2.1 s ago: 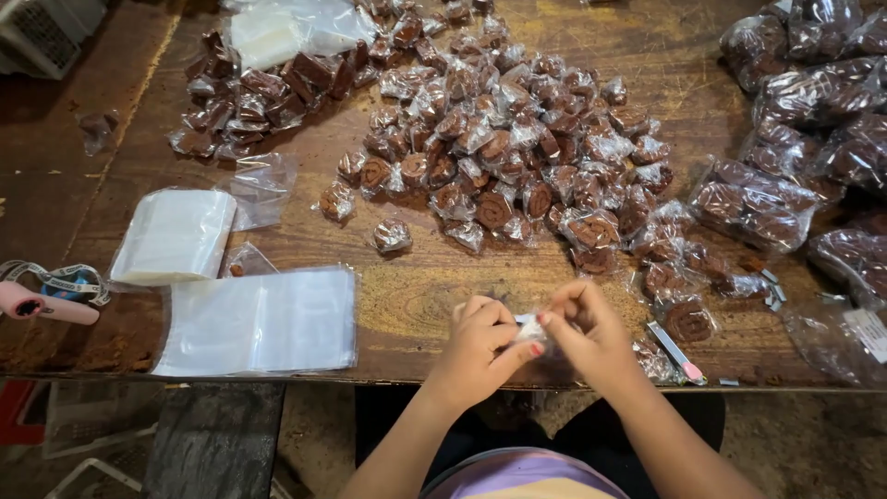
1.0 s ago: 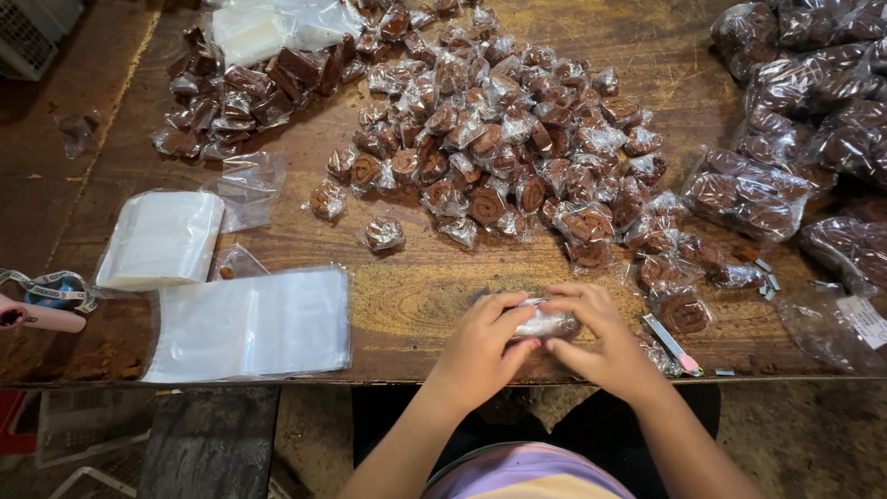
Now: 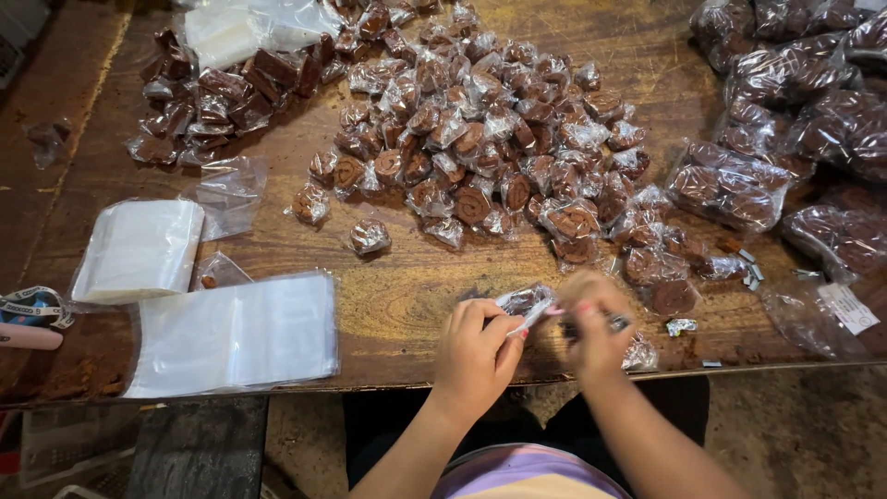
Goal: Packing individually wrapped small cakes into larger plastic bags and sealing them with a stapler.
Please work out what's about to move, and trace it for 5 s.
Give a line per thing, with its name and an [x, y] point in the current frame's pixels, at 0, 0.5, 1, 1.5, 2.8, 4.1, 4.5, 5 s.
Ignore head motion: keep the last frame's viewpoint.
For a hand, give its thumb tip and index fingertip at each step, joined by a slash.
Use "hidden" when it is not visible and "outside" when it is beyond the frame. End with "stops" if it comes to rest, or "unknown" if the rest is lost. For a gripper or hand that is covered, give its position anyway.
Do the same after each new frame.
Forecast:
filled clear bag of cakes: [524, 308] [518, 312] [500, 311] [499, 309] [801, 119] stops
small pink and metal stapler: [582, 317] [552, 315] [535, 328] [539, 323] [543, 333] stops
clear plastic packing bag: [237, 334] [237, 334] [237, 334] [237, 334] [235, 332] [350, 293] [385, 309] [383, 307]
wrapped chocolate roll cake: [577, 249] [577, 249] [577, 249] [577, 249] [577, 249] [522, 268] [513, 286] [475, 309]
left hand: [513, 333]/[519, 323] [520, 346]/[512, 335] [509, 340]/[507, 341] [508, 339]/[504, 338] [341, 335]/[313, 324] [384, 318]/[390, 288] [429, 343]/[433, 311] [439, 351]/[442, 302]
right hand: [581, 299]/[571, 320] [562, 285]/[554, 315] [516, 312]/[518, 334] [531, 312]/[518, 325] [854, 208]/[837, 201] [522, 290]/[536, 273] [521, 301]/[531, 284] [486, 318]/[474, 293]

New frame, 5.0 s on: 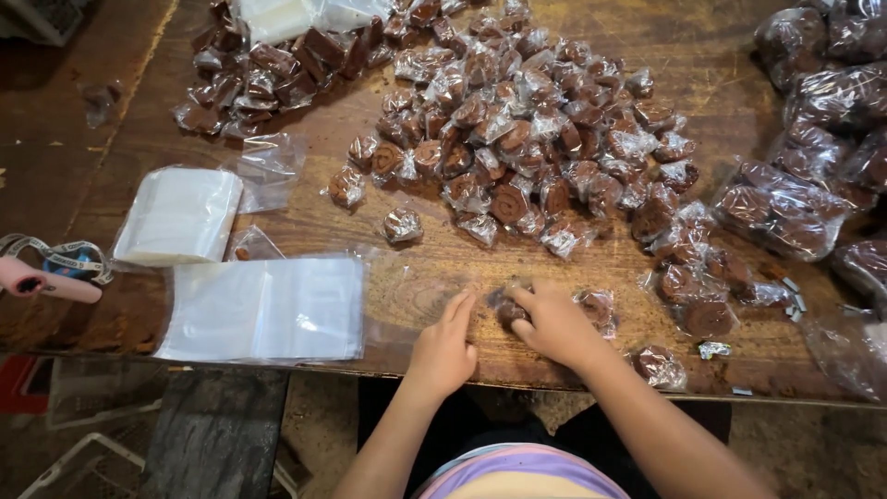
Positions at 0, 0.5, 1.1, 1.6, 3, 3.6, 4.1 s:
clear plastic packing bag: [423, 298] [458, 293] [459, 293] [462, 298] [449, 293] [439, 286] [444, 270]
wrapped chocolate roll cake: [681, 283] [681, 283] [681, 283] [677, 267] [496, 300] hidden hidden
left hand: [465, 347]/[473, 299] [491, 350]/[502, 298] [506, 353]/[517, 306] [492, 341]/[497, 317] [509, 344]/[522, 302] [499, 306]/[502, 285] [476, 307]/[474, 262]
right hand: [516, 320]/[505, 293] [497, 322]/[489, 290] [597, 344]/[604, 316] [659, 289]/[668, 259] [520, 310]/[502, 286] [508, 304]/[501, 298] [682, 341]/[696, 337]

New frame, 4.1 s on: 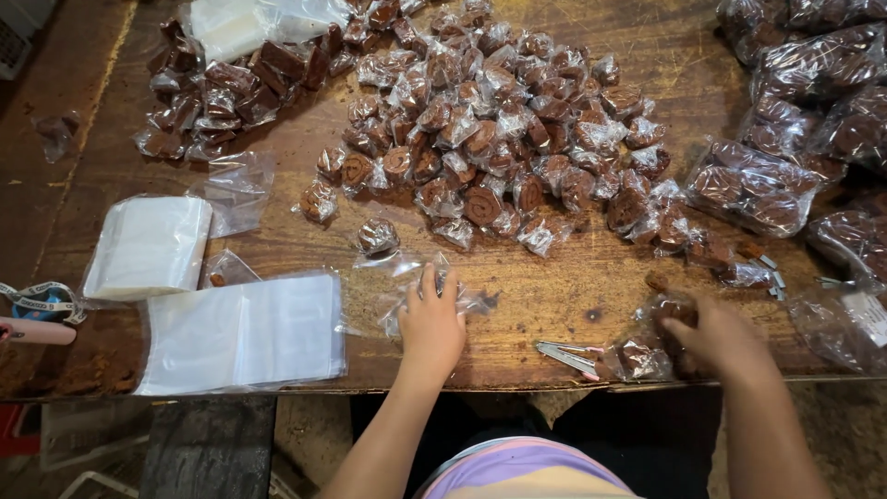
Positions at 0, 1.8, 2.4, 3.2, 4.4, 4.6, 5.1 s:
clear plastic packing bag: [409, 294] [473, 318] [481, 327] [475, 326] [420, 306] [407, 301] [401, 301]
wrapped chocolate roll cake: [642, 360] [642, 360] [642, 360] [642, 360] [642, 356] [633, 311] [623, 303]
left hand: [457, 315]/[451, 270] [524, 437]/[572, 395] [479, 298]/[480, 265] [479, 301]/[478, 265] [418, 301]/[381, 254] [444, 310]/[421, 268] [481, 349]/[477, 327]
right hand: [664, 329]/[678, 323] [461, 314]/[453, 297] [475, 347]/[486, 315] [475, 367]/[494, 361] [637, 372]/[639, 331] [619, 332]/[647, 293] [608, 324]/[636, 276]

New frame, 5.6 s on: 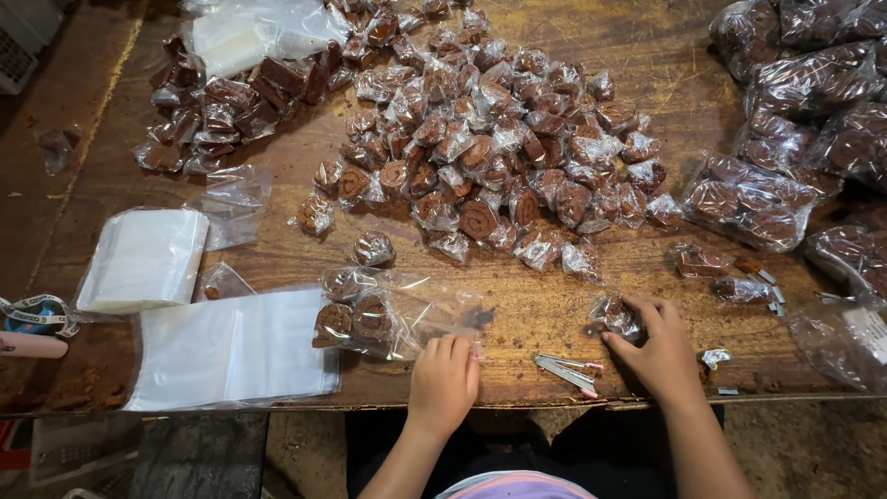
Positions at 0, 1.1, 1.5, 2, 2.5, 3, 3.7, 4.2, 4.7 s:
clear plastic packing bag: [395, 313] [392, 316] [391, 316] [389, 316] [384, 317] [382, 316] [384, 317] [383, 322] [394, 333]
wrapped chocolate roll cake: [615, 317] [616, 317] [615, 318] [634, 318] [628, 316] [628, 315] [596, 264] [542, 346] hidden
left hand: [473, 360]/[470, 348] [466, 359]/[468, 344] [461, 362]/[466, 330] [457, 365]/[468, 333] [460, 363]/[459, 324] [460, 365]/[459, 325] [462, 364]/[459, 324] [463, 371]/[464, 320] [467, 395]/[484, 346]
right hand: [606, 338]/[625, 298] [603, 336]/[622, 297] [608, 341]/[617, 303] [650, 319]/[647, 296] [623, 324]/[635, 307] [622, 323]/[638, 318] [594, 271]/[595, 250] [539, 348]/[515, 324] [428, 357]/[414, 335]

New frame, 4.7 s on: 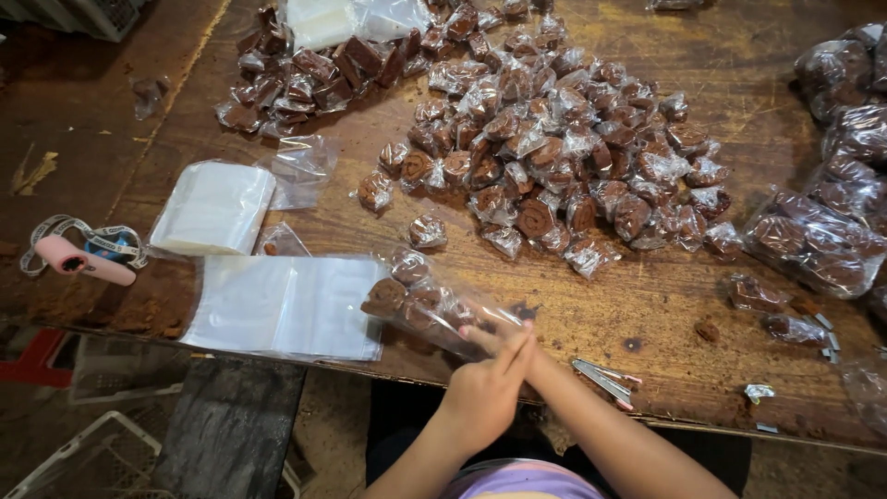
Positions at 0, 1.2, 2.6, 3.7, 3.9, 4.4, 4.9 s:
clear plastic packing bag: [443, 310] [465, 314] [472, 315] [447, 299] [447, 299] [457, 306] [467, 307]
wrapped chocolate roll cake: [588, 256] [582, 258] [559, 350] hidden hidden hidden hidden
left hand: [507, 381]/[531, 336] [477, 323]/[431, 257] [495, 335]/[510, 290] [495, 336]/[502, 286] [500, 337]/[508, 286] [536, 353]/[547, 298] [508, 351]/[521, 287]
right hand: [470, 340]/[461, 316] [580, 283]/[580, 258] [546, 341]/[513, 329] [506, 313]/[504, 285] [509, 308]/[517, 285] [517, 314]/[520, 290] [527, 306]/[520, 290]

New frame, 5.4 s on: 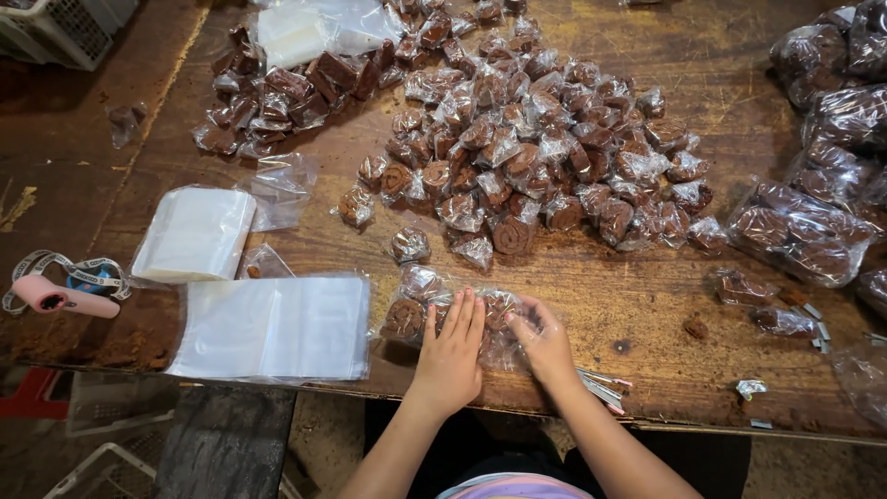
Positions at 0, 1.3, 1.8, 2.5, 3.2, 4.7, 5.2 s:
clear plastic packing bag: [460, 319] [466, 322] [466, 322] [467, 321] [467, 322] [472, 334] [471, 330]
clear bag with white label: [862, 385] [862, 385] [862, 385] [862, 385] [862, 385] outside hidden
left hand: [474, 360]/[481, 301] [488, 366]/[487, 304] [488, 365]/[489, 304] [488, 365]/[490, 304] [500, 366]/[497, 309] [470, 361]/[437, 303] [436, 349]/[409, 310]
right hand: [508, 318]/[510, 300] [519, 327]/[505, 318] [519, 330]/[504, 318] [516, 332]/[502, 321] [514, 364]/[490, 364] outside unknown

